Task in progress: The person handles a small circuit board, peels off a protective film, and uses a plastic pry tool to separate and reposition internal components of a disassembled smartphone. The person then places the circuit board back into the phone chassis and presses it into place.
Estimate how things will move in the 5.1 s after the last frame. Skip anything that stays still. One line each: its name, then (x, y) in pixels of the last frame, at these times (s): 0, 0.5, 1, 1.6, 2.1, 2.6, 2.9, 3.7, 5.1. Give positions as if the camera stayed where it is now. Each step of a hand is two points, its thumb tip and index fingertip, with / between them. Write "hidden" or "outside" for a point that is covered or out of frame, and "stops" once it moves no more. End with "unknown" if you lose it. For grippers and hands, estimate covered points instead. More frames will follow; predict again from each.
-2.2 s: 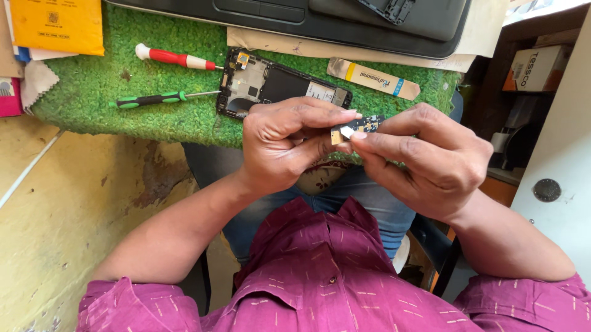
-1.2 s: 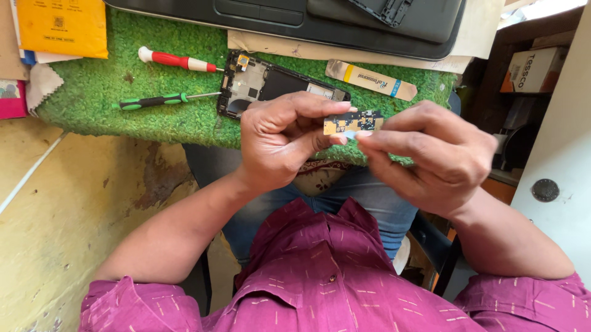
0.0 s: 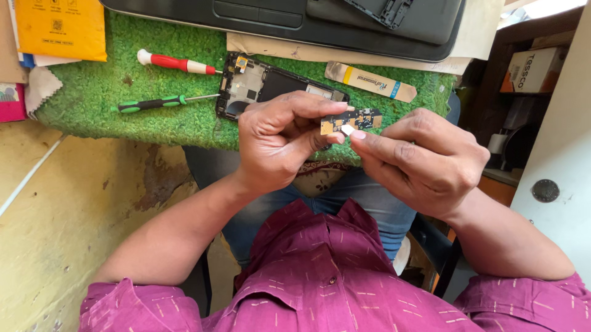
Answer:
thin metal spudger: (358, 136) (360, 135) (365, 131) (369, 126) (372, 126) (377, 122) (378, 122) (376, 123) (383, 112)
left hand: (333, 135)/(338, 111) (335, 135)/(340, 114) (333, 132)/(338, 108) (332, 131)/(335, 104) (332, 129)/(335, 104) (331, 128)/(332, 106) (329, 128)/(332, 105) (328, 127)/(329, 102) (349, 137)/(340, 124)
right hand: (360, 139)/(362, 132) (361, 137)/(360, 131) (362, 133)/(367, 130) (365, 129)/(368, 128) (365, 127)/(371, 127) (370, 121)/(373, 122) (371, 122)/(378, 122) (372, 127)/(378, 125) (361, 126)/(375, 124)

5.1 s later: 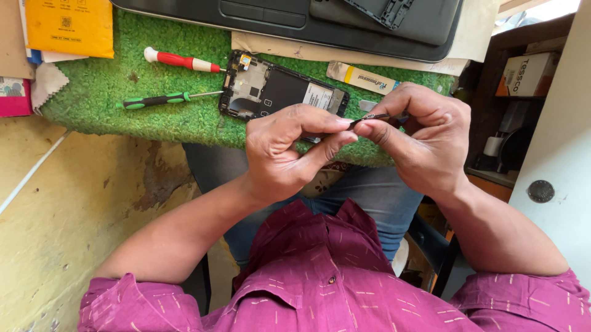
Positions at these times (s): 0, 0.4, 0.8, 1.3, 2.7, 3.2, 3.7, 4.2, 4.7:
small black circuit board: (360, 121) (359, 118) (352, 109) (331, 85) (360, 148) (341, 120) (333, 118) stops
thin metal spudger: (381, 112) (378, 110) (392, 96) (401, 81) (378, 115) (372, 83) (363, 81) stops
left hand: (349, 136)/(340, 123) (336, 124)/(339, 112) (330, 112)/(327, 84) (298, 85)/(298, 78) (340, 179)/(338, 172) (312, 158)/(292, 119) (311, 156)/(308, 96) (311, 151)/(311, 98) (314, 149)/(324, 114)
right hand: (360, 126)/(374, 123) (377, 112)/(372, 116) (381, 103)/(379, 104) (406, 90)/(406, 81) (358, 185)/(362, 111) (332, 148)/(355, 87) (327, 154)/(345, 83) (333, 142)/(349, 86) (339, 148)/(351, 88)

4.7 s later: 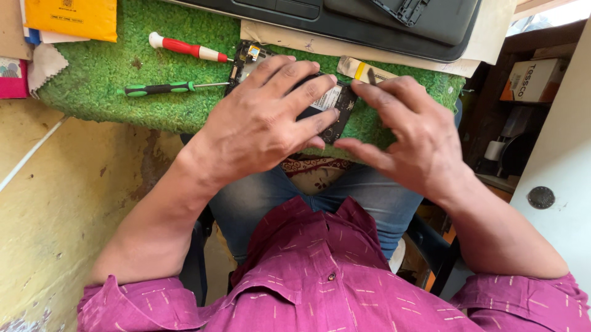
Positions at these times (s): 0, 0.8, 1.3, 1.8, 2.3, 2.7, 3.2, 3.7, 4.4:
small black circuit board: (341, 113) (340, 113) (347, 132) (350, 175) (350, 179) (350, 179) (352, 178) (359, 172) (360, 170)
open black smartphone chassis: (292, 93) (291, 93) (300, 110) (329, 133) (335, 134) (335, 134) (336, 134) (337, 133) (337, 127)
thin metal spudger: (374, 80) (379, 95) (375, 91) (404, 126) (394, 142) (393, 145) (399, 141) (411, 152) (400, 165)
left hand: (318, 146)/(331, 110) (317, 152)/(329, 113) (330, 170)/(342, 127) (339, 163)/(348, 157) (335, 168)/(344, 164) (332, 169)/(345, 165) (334, 170)/(344, 166) (352, 176)/(350, 163) (346, 164)/(352, 160)
right hand: (343, 146)/(359, 85) (362, 114)/(359, 94) (360, 124)/(357, 93) (369, 159)/(390, 130) (366, 175)/(375, 150) (369, 178)/(378, 154) (367, 176)/(387, 148) (377, 162)/(396, 155) (376, 162)/(384, 168)

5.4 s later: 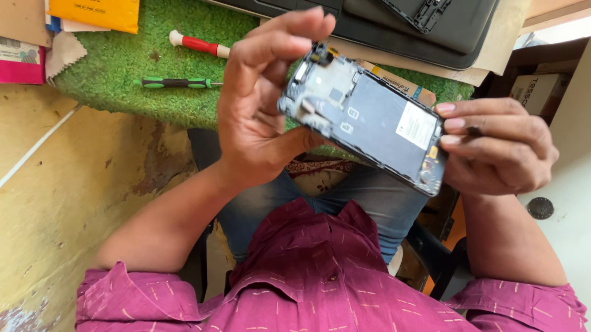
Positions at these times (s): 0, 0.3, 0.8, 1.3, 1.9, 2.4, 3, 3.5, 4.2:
small black circuit board: (432, 160) (390, 176) (326, 217) (322, 216) (330, 201) (334, 210) (322, 231) (309, 235) (295, 242)
open black smartphone chassis: (364, 119) (345, 107) (360, 157) (360, 167) (366, 152) (361, 165) (365, 190) (356, 197) (344, 210)
thin metal spudger: (475, 132) (466, 120) (450, 98) (421, 106) (422, 122) (422, 135) (406, 122) (401, 132) (386, 150)
left hand: (333, 132)/(301, 64) (316, 151)/(318, 20) (340, 130)/(386, 98) (357, 133)/(398, 112) (356, 144)/(383, 101) (371, 147)/(398, 113) (378, 173)/(387, 172) (371, 162)/(353, 182) (371, 187)/(352, 192)
right hand: (438, 129)/(457, 134) (401, 152)/(413, 158) (405, 133)/(428, 107) (388, 127)/(401, 113) (380, 169)/(398, 159) (376, 155)/(404, 142) (379, 152)/(393, 133) (385, 153)/(388, 137) (378, 162)/(379, 161)

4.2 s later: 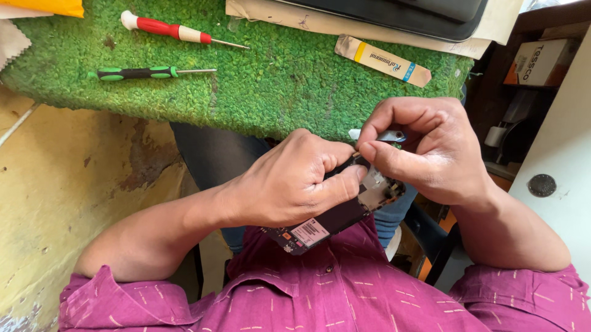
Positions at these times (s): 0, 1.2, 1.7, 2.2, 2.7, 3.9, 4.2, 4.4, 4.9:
small black circuit board: (283, 239) (253, 102) stops
open black smartphone chassis: (334, 202) (310, 122) (307, 126) (305, 126) (307, 126) (305, 127) stops
thin metal spudger: (378, 136) (394, 95) (402, 97) (385, 85) (402, 85) (414, 55) (398, 75) (400, 74) (401, 70)
flat pry tool with yellow and blue stripes: (382, 61) (382, 61) (382, 61) (382, 61) (382, 61) (381, 71) (371, 91) stops
left hand: (360, 177)/(341, 182) (333, 156)/(352, 101) (335, 152)/(350, 114) (335, 151)/(354, 108) (334, 154)/(347, 126) (327, 159)/(351, 133) (325, 160)/(351, 133) (327, 164)/(351, 135) (338, 165)/(356, 137)
right hand: (369, 149)/(371, 147) (379, 96)/(380, 98) (381, 102)/(386, 94) (376, 113)/(377, 97) (379, 98)/(387, 91) (396, 88)/(398, 68) (388, 111)/(390, 83) (388, 110)/(390, 82) (397, 102)/(389, 77)

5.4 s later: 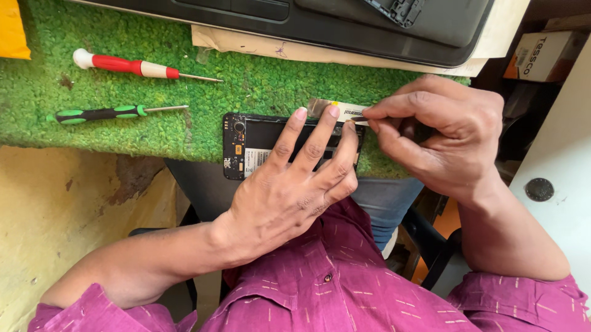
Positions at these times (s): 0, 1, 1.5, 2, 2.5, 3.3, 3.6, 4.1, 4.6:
thin metal spudger: (372, 119) (370, 122) (371, 123) (369, 122) (367, 121) (364, 123) (364, 120) (377, 110) (370, 98)
left hand: (332, 183)/(346, 151) (327, 181)/(345, 153) (328, 180)/(345, 154) (328, 180)/(344, 155) (329, 179)/(343, 155) (324, 176)/(344, 147) (324, 175)/(344, 148) (323, 175)/(343, 149) (318, 173)/(339, 151)
right hand: (387, 118)/(380, 107) (375, 117)/(371, 109) (378, 119)/(376, 110) (376, 117)/(374, 107) (373, 116)/(371, 108) (376, 123)/(372, 116) (373, 118)/(368, 111) (380, 108)/(384, 101) (373, 110)/(375, 100)

